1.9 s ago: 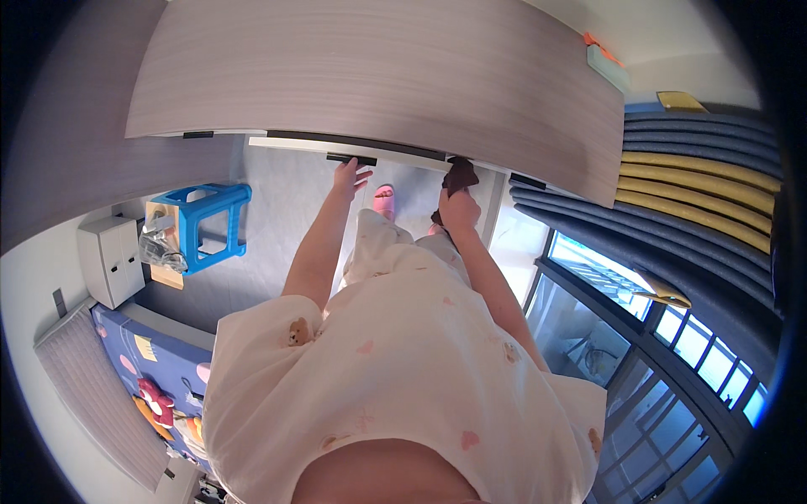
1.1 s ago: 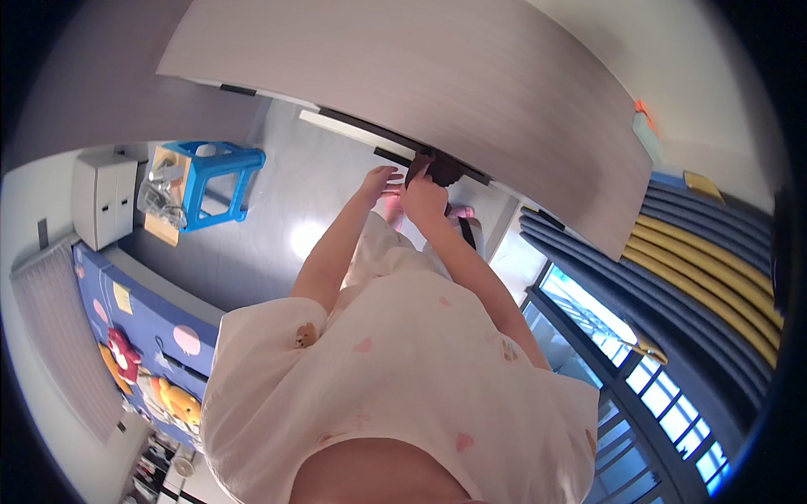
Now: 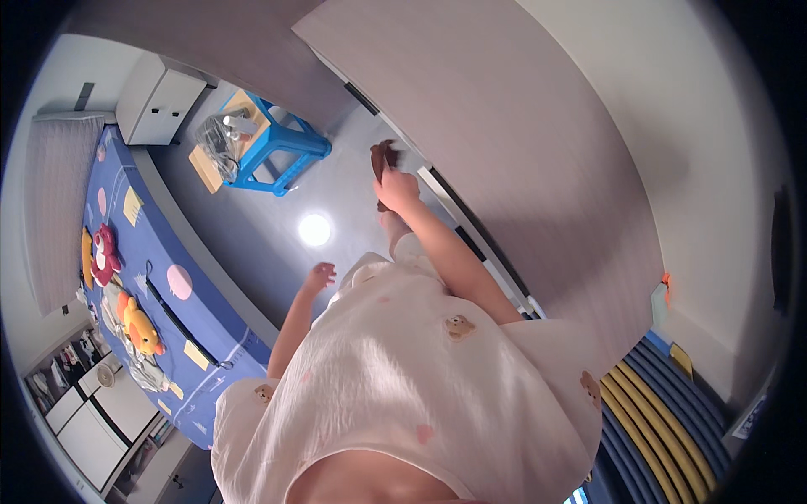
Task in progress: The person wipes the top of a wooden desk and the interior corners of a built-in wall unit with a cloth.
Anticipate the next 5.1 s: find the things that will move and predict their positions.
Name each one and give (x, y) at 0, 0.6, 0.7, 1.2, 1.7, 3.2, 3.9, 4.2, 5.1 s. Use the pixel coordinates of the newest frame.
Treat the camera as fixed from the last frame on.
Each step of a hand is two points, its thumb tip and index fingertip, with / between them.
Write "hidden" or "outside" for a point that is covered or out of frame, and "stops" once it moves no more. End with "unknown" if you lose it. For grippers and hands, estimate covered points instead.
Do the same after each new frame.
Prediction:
brown cleaning cloth: (385, 159) (414, 200) (422, 213) (433, 225) (428, 198) (414, 172) (374, 131) (350, 117) (298, 105)
white drawer with black handle: (363, 97) (360, 99) (359, 101) (362, 102) (355, 107) (355, 105) (359, 116) (344, 120) (334, 117)
left hand: (331, 269)/(335, 268) (373, 153)/(374, 130) (379, 148)/(380, 124) (366, 155)/(377, 128) (351, 170)/(369, 139) (355, 169)/(377, 145) (366, 185)/(372, 172) (376, 181)/(379, 165) (366, 177)/(369, 163)
right hand: (382, 184)/(395, 163) (420, 204)/(419, 201) (430, 213)/(430, 213) (453, 225)/(442, 222) (417, 209)/(425, 206) (382, 174)/(414, 168) (344, 148)/(376, 123) (327, 135)/(353, 105) (289, 124)/(305, 102)

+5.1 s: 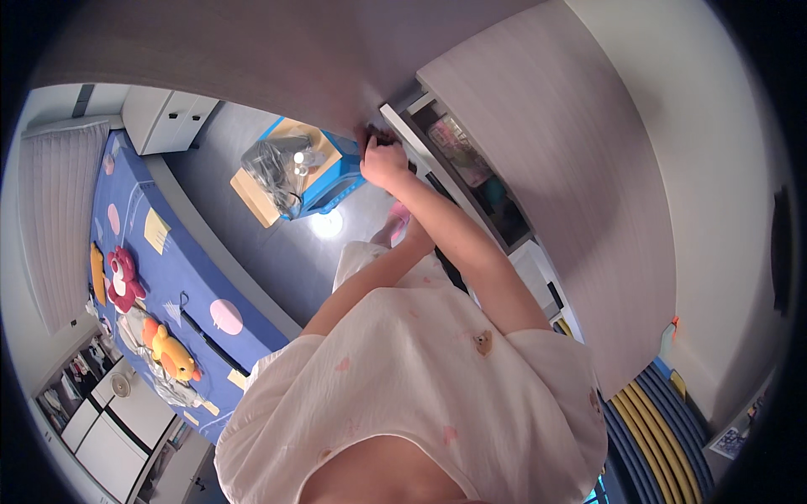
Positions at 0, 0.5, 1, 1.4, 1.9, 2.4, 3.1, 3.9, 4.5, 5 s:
brown cleaning cloth: (377, 139) (479, 216) (552, 296) (557, 322) (565, 333) (595, 368) (583, 329) (638, 294) (775, 210) hidden
white drawer with black handle: (445, 180) (452, 169) (483, 169) (478, 166) (469, 159) (469, 159) (469, 159) (469, 159) (469, 159) hidden
left hand: (449, 225)/(450, 209) (427, 229)/(443, 211) (434, 189)/(459, 168) (432, 180)/(452, 152) (491, 255)/(493, 251) (588, 359)/(598, 346) (599, 362)/(602, 349) (697, 250)/(695, 238) (366, 186)/(372, 186) (402, 268)/(406, 269)
right hand: (368, 162)/(384, 136) (508, 222)/(493, 203) (562, 333)/(571, 302) (559, 349)/(568, 323) (567, 362)/(578, 334) (578, 409)/(608, 380) (592, 361)/(605, 331) (653, 327)/(653, 289) unknown

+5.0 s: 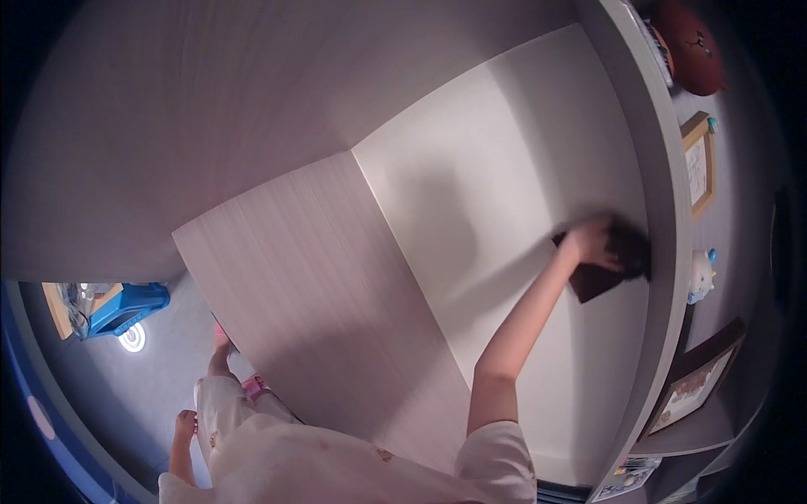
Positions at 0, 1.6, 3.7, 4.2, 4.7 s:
brown cleaning cloth: (605, 258) (377, 184) (575, 199) (400, 255) (430, 266)
left hand: (193, 414)/(197, 416) (185, 438)/(188, 438) unknown
right hand: (601, 208)/(617, 210) (364, 171)/(357, 167) (552, 201)/(574, 170) (383, 268)/(387, 242) (417, 277)/(423, 250)

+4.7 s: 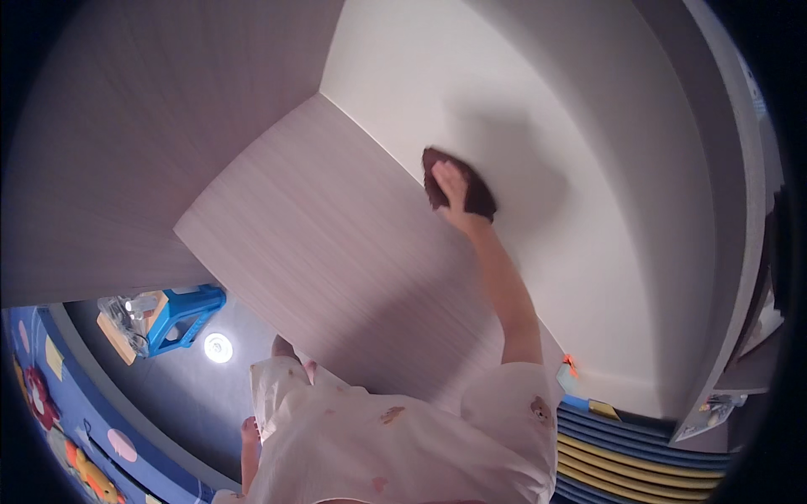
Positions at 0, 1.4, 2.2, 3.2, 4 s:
brown cleaning cloth: (458, 185) (505, 197) (518, 175) (651, 199) (639, 238)
left hand: (254, 419)/(259, 418) (263, 431)/(269, 432) (340, 455)/(345, 455) (344, 448)/(347, 446) (337, 445)/(340, 445)
right hand: (448, 202)/(442, 170) (496, 217)/(490, 181) (504, 195)/(504, 161) (625, 207)/(648, 180) (624, 248)/(636, 225)

